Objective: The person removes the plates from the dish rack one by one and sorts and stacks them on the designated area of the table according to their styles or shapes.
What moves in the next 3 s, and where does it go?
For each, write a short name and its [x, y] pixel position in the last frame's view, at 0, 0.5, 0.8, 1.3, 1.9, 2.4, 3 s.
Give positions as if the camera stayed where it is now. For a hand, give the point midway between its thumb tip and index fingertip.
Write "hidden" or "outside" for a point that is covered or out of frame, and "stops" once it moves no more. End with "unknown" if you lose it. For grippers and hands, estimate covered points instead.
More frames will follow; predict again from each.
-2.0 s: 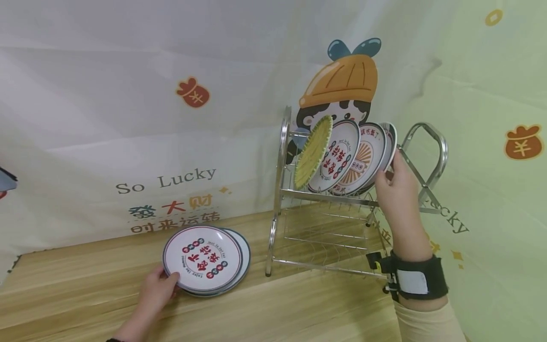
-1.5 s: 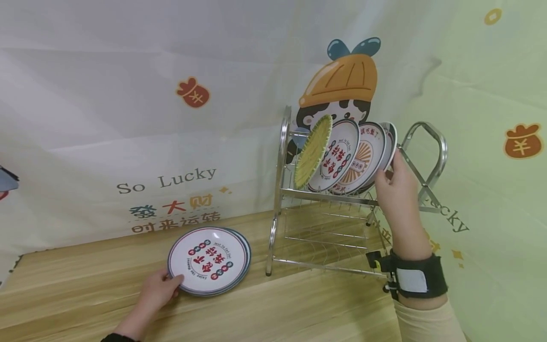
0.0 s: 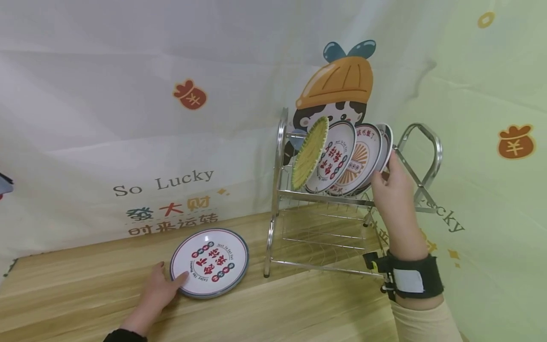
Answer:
left hand: [175, 259] [215, 238] [247, 238] [263, 238] [267, 239] stops
right hand: [366, 157] [366, 157] [365, 157] [366, 158] [369, 160] [372, 156] [381, 159]

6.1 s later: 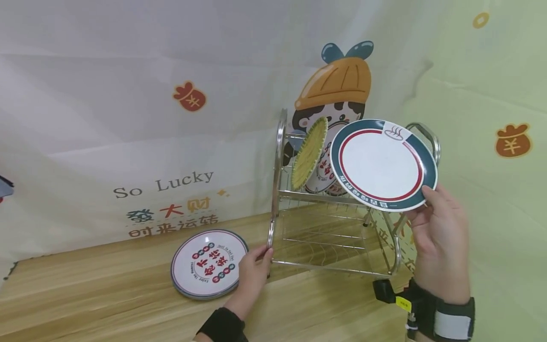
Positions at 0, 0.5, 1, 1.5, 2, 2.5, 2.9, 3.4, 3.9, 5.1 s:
teal-rimmed plate with red ring: hidden [353, 177] [307, 199] [280, 218] [272, 221] [262, 223] [248, 223] [239, 229] [230, 229] [187, 251]
white plate with orange sunburst: [346, 176] [346, 176] [346, 176] [346, 176] [346, 176] [346, 176] [346, 176] [346, 176] [350, 159] [352, 159]
left hand: [266, 241] [251, 227] [250, 214] [236, 215] [229, 219] [217, 222] [207, 224] [198, 231] [189, 232] [162, 252]

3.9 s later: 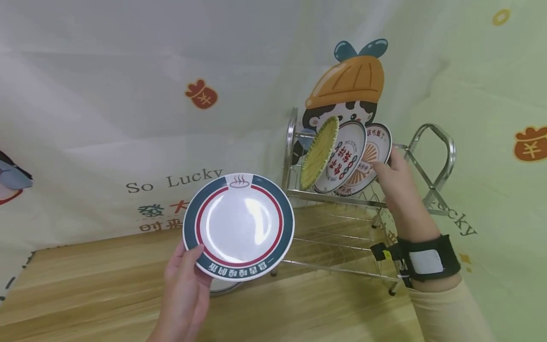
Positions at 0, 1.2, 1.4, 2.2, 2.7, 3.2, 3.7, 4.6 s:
teal-rimmed plate with red ring: [238, 227] [195, 246] [200, 251] [223, 249] [221, 251] [215, 254] [211, 259] [216, 259]
left hand: [199, 228] [171, 247] [176, 251] [197, 246] [195, 246] [191, 249] [185, 257] [186, 260]

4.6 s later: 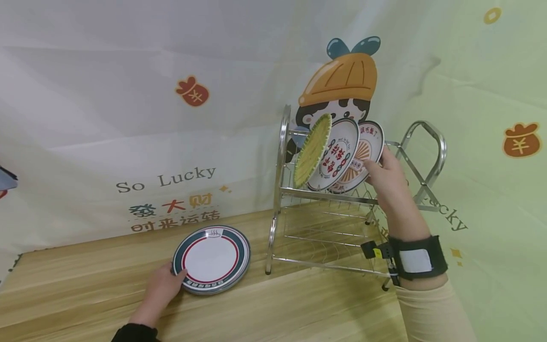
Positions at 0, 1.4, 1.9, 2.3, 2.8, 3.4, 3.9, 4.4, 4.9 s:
white plate with orange sunburst: [356, 157] [356, 157] [357, 157] [357, 157] [359, 157] [367, 152] [394, 148] [414, 154] [420, 170]
left hand: [180, 260] [213, 233] [259, 234] [267, 233] stops
right hand: [354, 150] [354, 150] [354, 150] [355, 148] [357, 148] [368, 145] [398, 148] [417, 165] [426, 191]

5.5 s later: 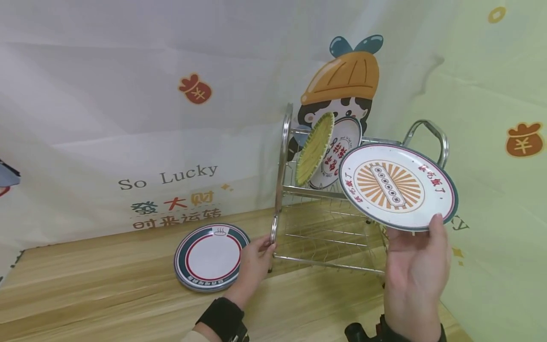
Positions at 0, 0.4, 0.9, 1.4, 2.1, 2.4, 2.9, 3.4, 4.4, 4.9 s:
white plate with orange sunburst: [396, 187] [375, 196] [344, 207] [299, 223] [255, 252] [248, 255] [232, 255] [218, 254] [221, 255] [214, 253]
left hand: [269, 235] [269, 235] [250, 230] [226, 215] [213, 233] [207, 238] [191, 242] [179, 244] [183, 244] [177, 243]
right hand: [421, 206] [406, 212] [377, 215] [333, 221] [294, 235] [284, 236] [292, 229] [341, 193] [341, 139] [334, 141]

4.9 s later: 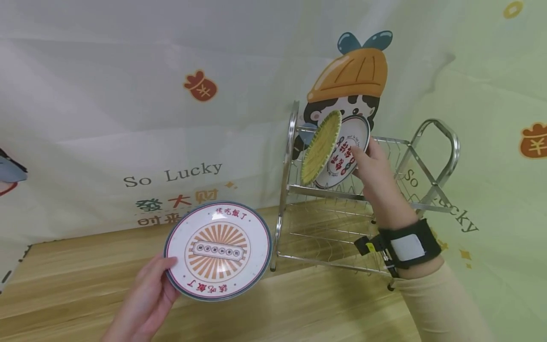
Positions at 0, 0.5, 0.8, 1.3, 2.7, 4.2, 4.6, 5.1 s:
white plate with orange sunburst: [218, 252] [198, 251] [199, 258] [203, 261] [213, 257] [218, 253] stops
left hand: [181, 241] [175, 250] [177, 252] [180, 256] [180, 258] [200, 238] [238, 236] [270, 233]

